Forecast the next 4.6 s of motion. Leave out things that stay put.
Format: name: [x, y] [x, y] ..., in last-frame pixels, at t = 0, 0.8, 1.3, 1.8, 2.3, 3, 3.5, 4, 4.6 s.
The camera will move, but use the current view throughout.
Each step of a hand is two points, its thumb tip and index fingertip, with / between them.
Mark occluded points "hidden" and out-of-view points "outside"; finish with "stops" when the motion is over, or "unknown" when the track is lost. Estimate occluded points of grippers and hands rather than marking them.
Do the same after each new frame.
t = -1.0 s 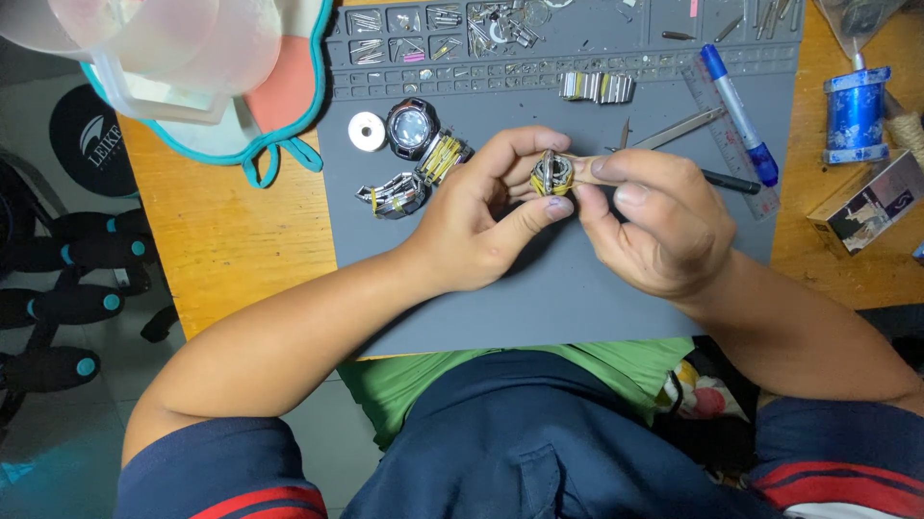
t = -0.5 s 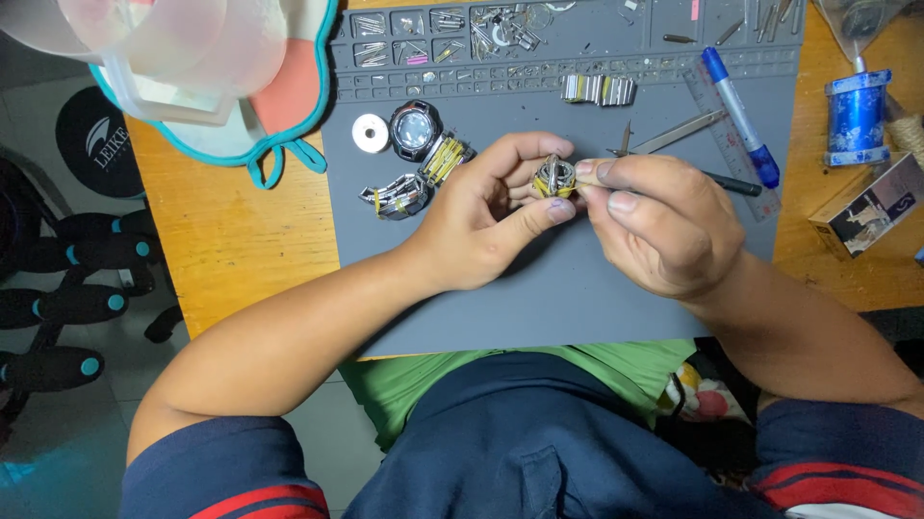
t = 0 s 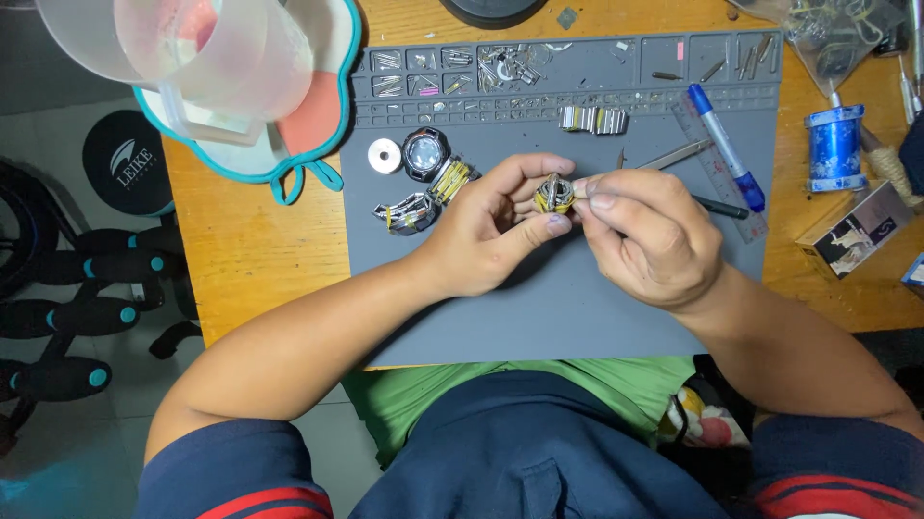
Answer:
round metal watch-part assembly with yellow bands: [554, 195] [553, 198] [553, 197] [554, 192] [549, 187] [582, 192] [571, 111] [562, 35] [566, 32]
left hand: [567, 220]/[573, 167] [563, 220]/[578, 160] [534, 198]/[576, 151] [534, 191]/[579, 156] [557, 210]/[548, 147] [550, 216]/[568, 175] [435, 178]/[395, 167] [431, 248]/[377, 196] [417, 247]/[386, 188]
right hand: [579, 198]/[594, 197] [585, 202]/[597, 177] [575, 201]/[570, 171] [573, 203]/[570, 181] [567, 209]/[577, 153] [574, 210]/[569, 161] unknown

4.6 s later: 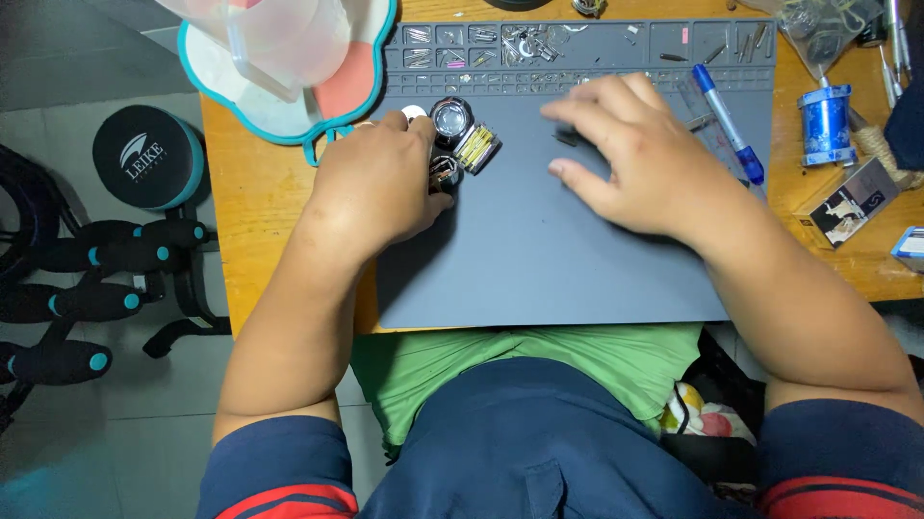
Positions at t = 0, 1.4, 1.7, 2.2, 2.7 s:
curved metal watch-band bundle with yellow ties: [440, 173] [506, 196] [499, 195] [498, 202] [505, 201]
metal watch piece with yellow-wrapped links: [475, 147] [475, 147] [475, 147] [482, 125] [506, 119]
left hand: [444, 203]/[418, 145] [498, 237]/[491, 187] [439, 147]/[457, 86] [481, 149]/[489, 88] [527, 151]/[510, 85]
right hand: [558, 168]/[546, 111] [558, 172]/[541, 143] [530, 211]/[520, 145] [508, 218]/[494, 189] [607, 208]/[601, 181]

